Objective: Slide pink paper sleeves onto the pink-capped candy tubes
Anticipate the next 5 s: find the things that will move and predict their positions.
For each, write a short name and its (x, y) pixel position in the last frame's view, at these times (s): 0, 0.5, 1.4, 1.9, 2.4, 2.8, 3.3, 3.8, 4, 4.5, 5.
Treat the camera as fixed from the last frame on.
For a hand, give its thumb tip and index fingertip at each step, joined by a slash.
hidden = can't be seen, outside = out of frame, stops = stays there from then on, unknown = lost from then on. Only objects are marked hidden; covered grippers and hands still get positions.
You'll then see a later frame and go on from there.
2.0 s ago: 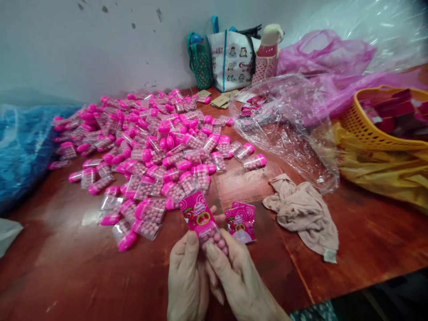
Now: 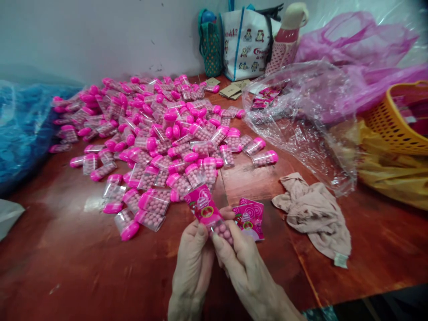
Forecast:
clear tube of pink candies: (219, 231) (218, 230) (215, 233) (215, 231) (217, 232) (216, 244) (215, 241) (237, 251) (233, 254) (229, 240) (231, 243)
pink printed sleeve: (203, 206) (202, 206) (200, 208) (198, 208) (200, 205) (211, 207) (218, 216) (261, 219) (259, 222) (249, 213) (245, 219)
pink tube cap: (212, 220) (211, 219) (207, 221) (207, 221) (208, 220) (213, 225) hidden hidden hidden (238, 226) (238, 231)
left hand: (210, 220)/(221, 217) (208, 219)/(219, 211) (211, 216)/(225, 217) (204, 220)/(219, 212) (204, 224)/(220, 220) (212, 236)/(226, 243) (229, 247)/(229, 252) (250, 257)/(248, 267) (249, 256)/(252, 255) (241, 240)/(244, 250) (238, 242)/(242, 251)
right hand: (218, 239)/(212, 224) (217, 241)/(214, 222) (212, 240)/(206, 220) (211, 238)/(205, 232) (212, 239)/(205, 222) (225, 222)/(215, 223) (219, 231)/(214, 244) (236, 218)/(229, 223) (229, 222)/(226, 232) (231, 227)/(221, 223) (252, 214)/(255, 217)

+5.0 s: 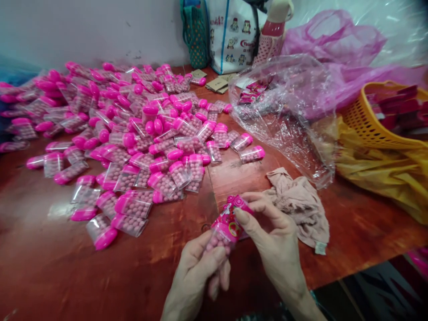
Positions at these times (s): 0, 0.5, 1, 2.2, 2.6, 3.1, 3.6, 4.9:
clear tube of pink candies: (218, 244) (205, 243) (210, 237) (202, 254) (199, 257) (198, 262) (196, 263) (188, 259)
pink printed sleeve: (232, 218) (247, 206) (235, 206) (220, 219) (217, 215) (220, 216) (227, 224) (218, 201)
pink tube cap: (225, 231) (242, 214) (230, 214) (214, 229) (206, 227) (210, 231) (213, 237) (196, 229)
left hand: (225, 243)/(230, 251) (209, 232)/(219, 232) (211, 224)/(221, 224) (204, 240)/(207, 246) (206, 233)/(205, 233) (205, 233)/(206, 235) (215, 242)/(216, 248) (191, 233)/(191, 237)
right hand: (239, 213)/(242, 215) (262, 189)/(257, 197) (244, 192)/(242, 202) (233, 207)/(229, 216) (213, 224)/(216, 221) (221, 218)/(219, 222) (221, 214)/(219, 226) (228, 203)/(223, 186)

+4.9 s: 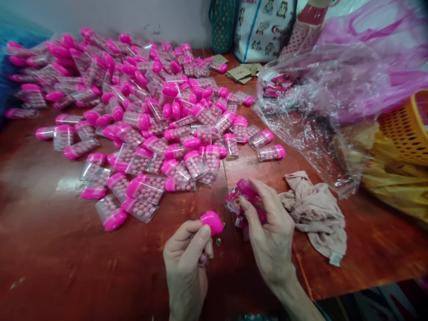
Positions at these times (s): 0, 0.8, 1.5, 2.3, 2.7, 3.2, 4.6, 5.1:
clear tube of pink candies: (203, 253) (207, 250) (208, 236) (212, 229) (222, 229) (225, 233) (231, 241) (233, 241)
pink printed sleeve: (240, 198) (214, 204) stops
pink tube cap: (211, 223) (214, 221) (219, 232) (229, 223) (237, 218) (238, 220) (244, 233) (243, 235)
left hand: (207, 227)/(206, 231) (209, 225)/(209, 229) (200, 219)/(211, 216) (226, 233)/(212, 202) (229, 234)/(227, 220) (234, 236)/(233, 221) (232, 245)/(239, 231) (232, 250)/(238, 227)
right hand: (248, 201)/(245, 182) (248, 203)/(241, 194) (220, 230)/(215, 226) (230, 229)/(225, 221) (241, 220)/(233, 217) (243, 223)/(233, 220) (248, 236)/(239, 220) (248, 236)/(236, 234)

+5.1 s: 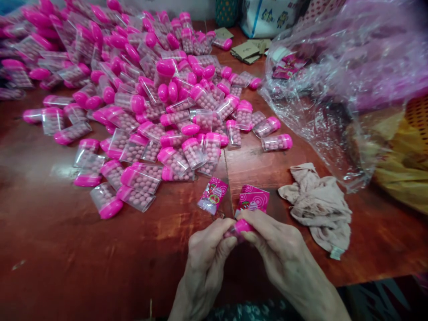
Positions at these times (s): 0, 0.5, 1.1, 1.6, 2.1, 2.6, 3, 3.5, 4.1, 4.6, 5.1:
clear tube of pink candies: (231, 234) (235, 244) (239, 262) (209, 233) (203, 238) (210, 262) stops
pink printed sleeve: (213, 195) (213, 195) (213, 195) (213, 195) (213, 195) (213, 195) (214, 196) (210, 202) (195, 216) (205, 219) (203, 228)
pink tube cap: (243, 228) (249, 239) (246, 271) (217, 217) (208, 224) (212, 238) stops
left hand: (230, 243)/(238, 221) (232, 236)/(242, 235) (238, 261)/(247, 272) (205, 223)/(211, 208) (195, 229)/(202, 219) (200, 201)/(201, 199) (200, 204)/(202, 211) (199, 218)/(201, 203) (178, 217)/(179, 208) (191, 224)/(196, 216) (187, 239)/(183, 248)
right hand: (247, 230)/(235, 227) (251, 210)/(237, 246) (239, 273)/(226, 240) (249, 206)/(233, 202) (204, 231)/(200, 217) (214, 250)/(219, 226) (229, 211)/(220, 189) (215, 192)/(221, 206) (209, 216)/(220, 232) (218, 198)/(231, 226) (212, 211)/(226, 233)

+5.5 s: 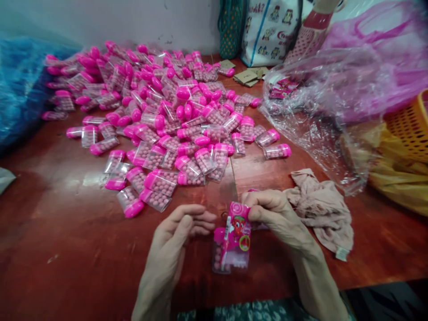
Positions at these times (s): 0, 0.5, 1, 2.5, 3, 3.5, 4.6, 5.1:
clear tube of pink candies: (219, 257) (219, 257) (222, 247) (232, 242) (236, 231) (232, 233) (229, 223) (236, 234)
pink printed sleeve: (237, 235) (232, 244) (192, 205) (207, 217) (212, 205) (212, 204) (211, 200) (212, 205)
pink tube cap: (220, 235) (221, 235) (222, 235) (220, 227) (229, 217) (226, 218) (223, 213) (229, 223)
left hand: (195, 214)/(204, 211) (228, 225)/(226, 224) (180, 201)/(177, 205) (197, 203)/(195, 207) (223, 212)/(218, 201) (220, 212)/(225, 204) (219, 209)/(231, 203) (225, 222)/(240, 218)
right hand: (241, 211)/(251, 227) (226, 216)/(234, 224) (213, 251)/(231, 222) (218, 237)/(215, 226) (222, 226)/(224, 217) (223, 231)/(220, 210) (226, 224)/(219, 236) (229, 236)/(220, 213)

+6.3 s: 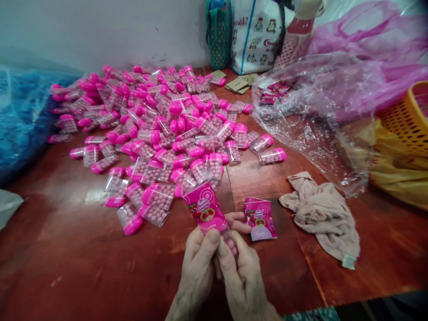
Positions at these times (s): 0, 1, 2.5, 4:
clear tube of pink candies: (227, 243) (231, 244) (244, 250) (241, 237)
pink printed sleeve: (205, 208) (248, 211) (248, 204) (230, 200)
pink tube cap: (216, 226) (238, 226) (246, 223) (235, 221)
left hand: (217, 227)/(231, 221) (239, 237)/(249, 242) (241, 228)/(242, 233) (232, 214)/(235, 212)
right hand: (218, 241)/(210, 231) (237, 228)/(232, 225) (247, 230)/(237, 217) (237, 258)/(241, 224)

